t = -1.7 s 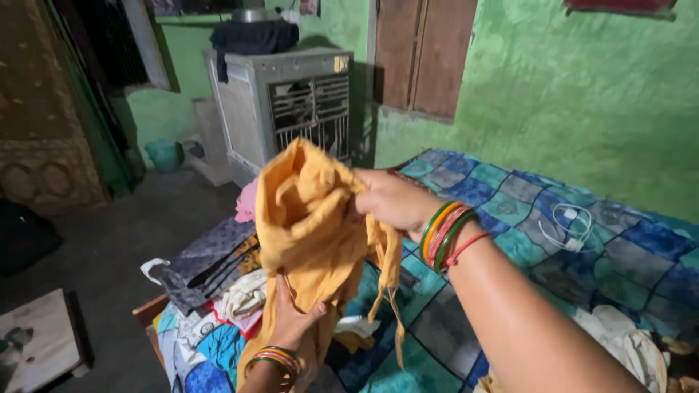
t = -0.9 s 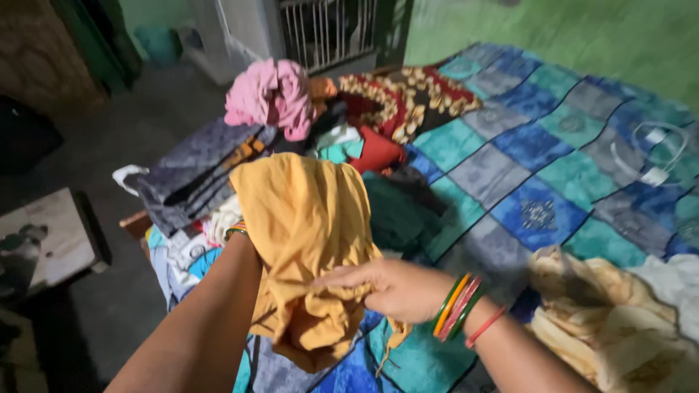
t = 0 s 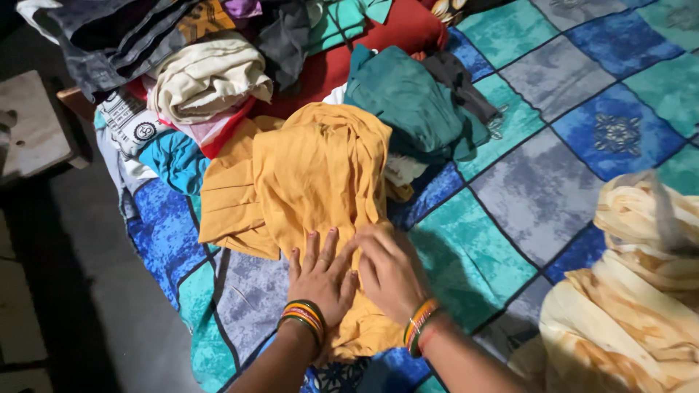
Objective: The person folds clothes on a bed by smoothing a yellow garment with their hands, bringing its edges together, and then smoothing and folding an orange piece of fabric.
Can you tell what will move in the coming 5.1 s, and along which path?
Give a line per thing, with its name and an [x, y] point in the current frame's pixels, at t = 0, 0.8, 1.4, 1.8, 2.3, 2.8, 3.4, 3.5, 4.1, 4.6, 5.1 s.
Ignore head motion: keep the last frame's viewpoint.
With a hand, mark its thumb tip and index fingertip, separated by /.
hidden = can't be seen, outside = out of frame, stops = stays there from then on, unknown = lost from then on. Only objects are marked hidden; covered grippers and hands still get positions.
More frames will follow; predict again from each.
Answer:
mustard yellow garment: [311, 213] [292, 213] [287, 230] [309, 185] [325, 149] [327, 225] [328, 229] [330, 229] [329, 227] [338, 232] [338, 234]
left hand: [353, 277]/[349, 242] [351, 293]/[345, 269] [353, 291]/[347, 271] [347, 282]/[342, 261] [352, 176]/[356, 185] [294, 185]/[304, 192] [317, 268]/[318, 229] [309, 279]/[324, 244] [356, 210]/[360, 188] [339, 215]/[334, 179] [308, 177]/[256, 130]
right hand: [366, 256]/[356, 246] [276, 254]/[304, 249] [268, 196]/[283, 166] [299, 92]/[307, 61] [326, 57]/[333, 17] [371, 221]/[362, 185] [335, 249]/[349, 204] [333, 272]/[351, 218] [348, 253]/[358, 257] [358, 210]/[360, 201] [335, 181]/[330, 133]

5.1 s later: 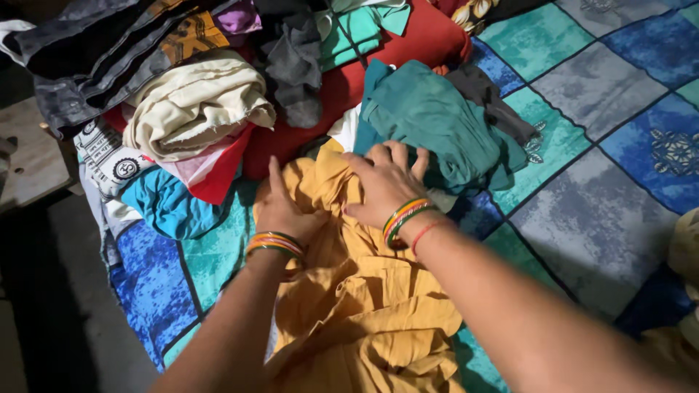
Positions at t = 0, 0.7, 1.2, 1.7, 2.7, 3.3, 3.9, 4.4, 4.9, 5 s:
mustard yellow garment: [355, 278] [324, 258] [320, 286] [324, 295] [287, 222] [282, 226] [313, 197] stops
left hand: [319, 208]/[257, 155] [274, 173]/[268, 126] [281, 378]/[291, 316] [325, 283]/[317, 240] [281, 213]/[247, 192] [289, 213]/[259, 186] [294, 214]/[260, 187] [557, 264]/[542, 199] outside outside
right hand: [351, 213]/[345, 157] [325, 172]/[321, 113] [349, 386]/[334, 331] [343, 315]/[336, 298] [293, 189]/[287, 153] [284, 201]/[288, 167] [307, 216]/[308, 179] [577, 244]/[610, 191] outside outside

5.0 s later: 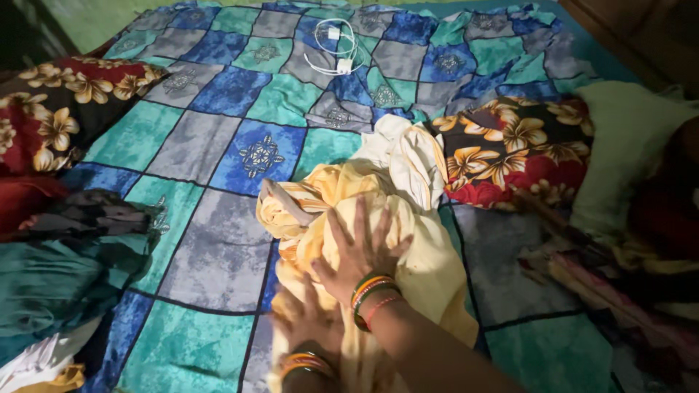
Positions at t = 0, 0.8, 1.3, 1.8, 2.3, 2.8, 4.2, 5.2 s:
cream and orange patterned fabric: [377, 273] [312, 286] [261, 310] outside outside outside hidden outside
left hand: [341, 288]/[313, 252] [84, 350]/[75, 348] outside unknown
right hand: [316, 261]/[332, 208] [132, 295]/[126, 284] outside unknown

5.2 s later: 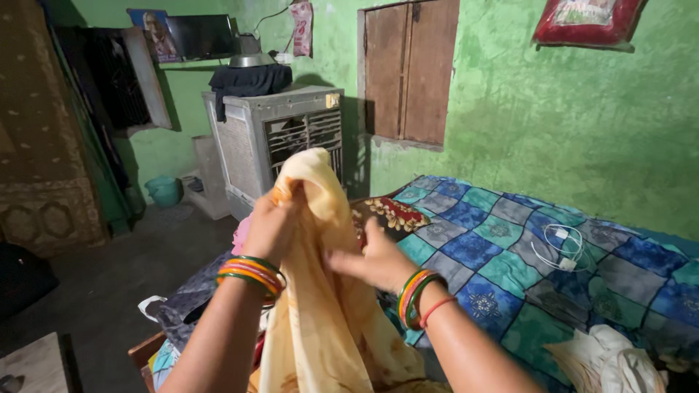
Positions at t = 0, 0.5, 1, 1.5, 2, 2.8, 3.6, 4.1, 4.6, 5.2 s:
cream and orange patterned fabric: [322, 289] [333, 302] [314, 286] [351, 297] [329, 277] [366, 282] [336, 306] [324, 302] [298, 305] [314, 306]
left hand: [307, 191]/[312, 198] [305, 229]/[288, 177] [275, 188]/[290, 174] [345, 228]/[346, 216] [302, 176]/[315, 164] [343, 281]/[356, 283] [331, 224]/[324, 224] [298, 203]/[304, 209] [210, 189]/[201, 186] [291, 190]/[300, 202]
right hand: [332, 253]/[359, 216] [352, 201]/[343, 195] [338, 277]/[338, 268] [353, 204]/[346, 180] [350, 249]/[342, 234] [406, 165]/[393, 164] [342, 218]/[343, 213] [329, 217]/[318, 223] [348, 243]/[348, 252] [324, 245]/[324, 254]

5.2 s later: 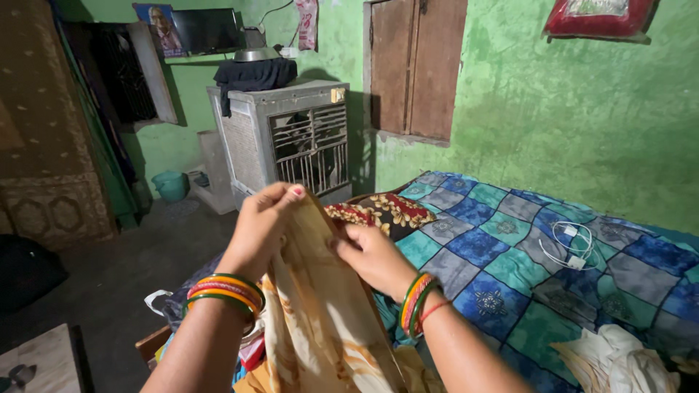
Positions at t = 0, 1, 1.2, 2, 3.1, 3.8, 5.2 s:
cream and orange patterned fabric: [322, 306] [330, 292] [313, 297] [341, 301] [316, 306] [329, 308] [323, 292]
left hand: [298, 188]/[307, 199] [298, 177]/[310, 190] [237, 157]/[253, 165] [309, 193]/[330, 204] [304, 188]/[307, 204] [317, 200]/[315, 172] [319, 172]/[319, 179]
right hand: [331, 243]/[332, 253] [318, 182]/[324, 182] [327, 231]/[332, 241] [317, 196]/[322, 187] [324, 199]/[316, 203] [319, 215]/[307, 222] [328, 178]/[328, 196]

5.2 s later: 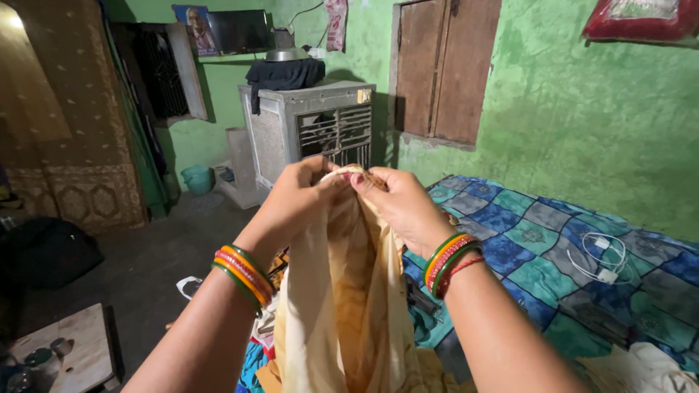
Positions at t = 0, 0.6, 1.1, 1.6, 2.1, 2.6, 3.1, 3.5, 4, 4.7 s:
cream and orange patterned fabric: [344, 289] [344, 294] [350, 293] [359, 296] [356, 296] [359, 286] [346, 298] [361, 285] [355, 297] [374, 282]
left hand: [346, 174]/[345, 180] [272, 254]/[284, 249] [324, 201]/[317, 201] [268, 271]/[275, 275] [336, 194]/[328, 197] [288, 281]/[289, 283] [333, 180]/[324, 179] [314, 235]/[321, 251] [307, 234]/[313, 237] [329, 324]/[331, 342]
right hand: [354, 180]/[352, 197] [357, 184]/[372, 191] [332, 192]/[334, 197] [371, 168]/[385, 167] [341, 190]/[340, 194] [388, 161]/[396, 169] [329, 197]/[324, 176] [378, 156]/[378, 165] [352, 204]/[358, 184] [415, 155]/[416, 164]

